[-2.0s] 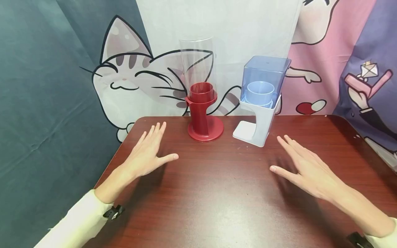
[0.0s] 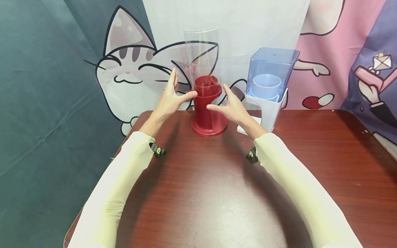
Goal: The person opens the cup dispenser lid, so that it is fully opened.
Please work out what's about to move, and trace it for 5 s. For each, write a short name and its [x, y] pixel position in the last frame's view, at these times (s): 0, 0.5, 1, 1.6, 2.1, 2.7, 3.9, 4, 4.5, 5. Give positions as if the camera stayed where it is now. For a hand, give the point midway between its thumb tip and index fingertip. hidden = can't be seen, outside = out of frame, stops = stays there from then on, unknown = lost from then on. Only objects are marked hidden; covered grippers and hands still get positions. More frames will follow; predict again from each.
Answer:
red cup dispenser base: [208, 106] [208, 106] [208, 106] [208, 107] [213, 112] [220, 124] [231, 142] stops
clear cylindrical dispenser lid: [203, 59] [203, 59] [204, 59] [204, 59] [204, 60] [212, 69] [234, 86] stops
left hand: [184, 78] [188, 76] [195, 79] [197, 81] [198, 84] [204, 96] [220, 114] [220, 115] [217, 115] [214, 114]
right hand: [215, 94] [210, 92] [215, 90] [215, 91] [218, 94] [225, 107] [246, 129] [246, 130] [248, 122] [246, 100]

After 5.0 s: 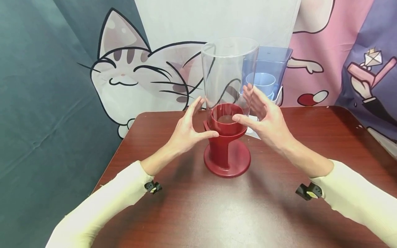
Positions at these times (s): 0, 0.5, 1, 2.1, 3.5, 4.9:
clear cylindrical dispenser lid: [229, 84] [229, 84] [229, 85] [228, 85] [229, 83] [235, 78]
left hand: [210, 114] [215, 117] [221, 122] stops
right hand: [241, 99] [238, 76] [234, 57] [228, 47] [230, 45] [239, 35]

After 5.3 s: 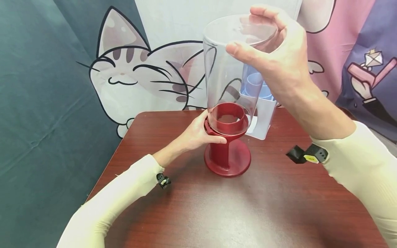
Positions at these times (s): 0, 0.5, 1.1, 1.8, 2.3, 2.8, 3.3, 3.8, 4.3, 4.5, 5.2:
red cup dispenser base: [227, 140] [227, 140] [227, 140] [227, 140] [228, 140] [228, 140] [228, 140] [227, 140] [228, 139] [225, 135] [195, 123]
clear cylindrical dispenser lid: [236, 72] [261, 73] [289, 75] [301, 87] [287, 108] [288, 120] [287, 129] [286, 130] [288, 130] [290, 127] [302, 120]
left hand: [224, 124] [223, 122] [223, 123] [224, 123] [224, 123] [223, 123] [224, 123] [223, 123] [223, 122] [219, 118] [187, 105]
right hand: [241, 29] [273, 22] [314, 24] [320, 43] [301, 75] [297, 92] [296, 101] [293, 106] [296, 106] [299, 103] [314, 94]

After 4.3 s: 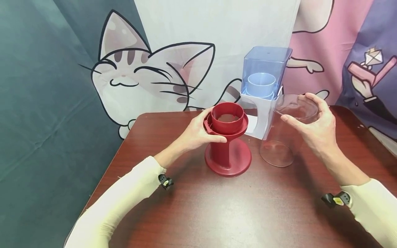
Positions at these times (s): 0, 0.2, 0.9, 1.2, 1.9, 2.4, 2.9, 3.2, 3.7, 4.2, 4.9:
red cup dispenser base: [227, 139] [224, 135] [196, 123] [180, 117] [163, 119] [162, 119] [162, 118] stops
clear cylindrical dispenser lid: [287, 130] [290, 127] [302, 120] [308, 116] [314, 113] [315, 111] stops
left hand: [223, 122] [218, 118] [187, 106] [171, 100] [156, 102] [154, 102] [153, 102] [152, 102] [140, 89] [148, 73] [181, 82]
right hand: [295, 106] [299, 103] [313, 93] [321, 89] [326, 87] [329, 87] [334, 84] [336, 81] [310, 77] [281, 87] [269, 90]

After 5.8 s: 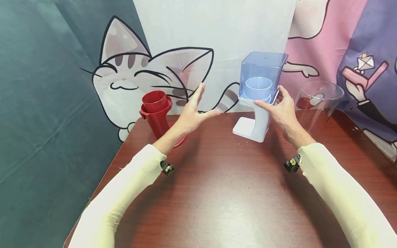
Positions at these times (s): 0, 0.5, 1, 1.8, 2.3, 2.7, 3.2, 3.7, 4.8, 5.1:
white cup dispenser base: [255, 114] [245, 120] [232, 133] [228, 144] [227, 148] stops
translucent blue square dispenser lid: [262, 77] [247, 84] [232, 95] [228, 108] [229, 113] stops
left hand: [210, 95] [214, 92] [214, 94] [212, 105] [211, 108] [210, 108] [214, 100] [214, 104] stops
right hand: [269, 92] [254, 99] [239, 113] [236, 127] [236, 132] stops

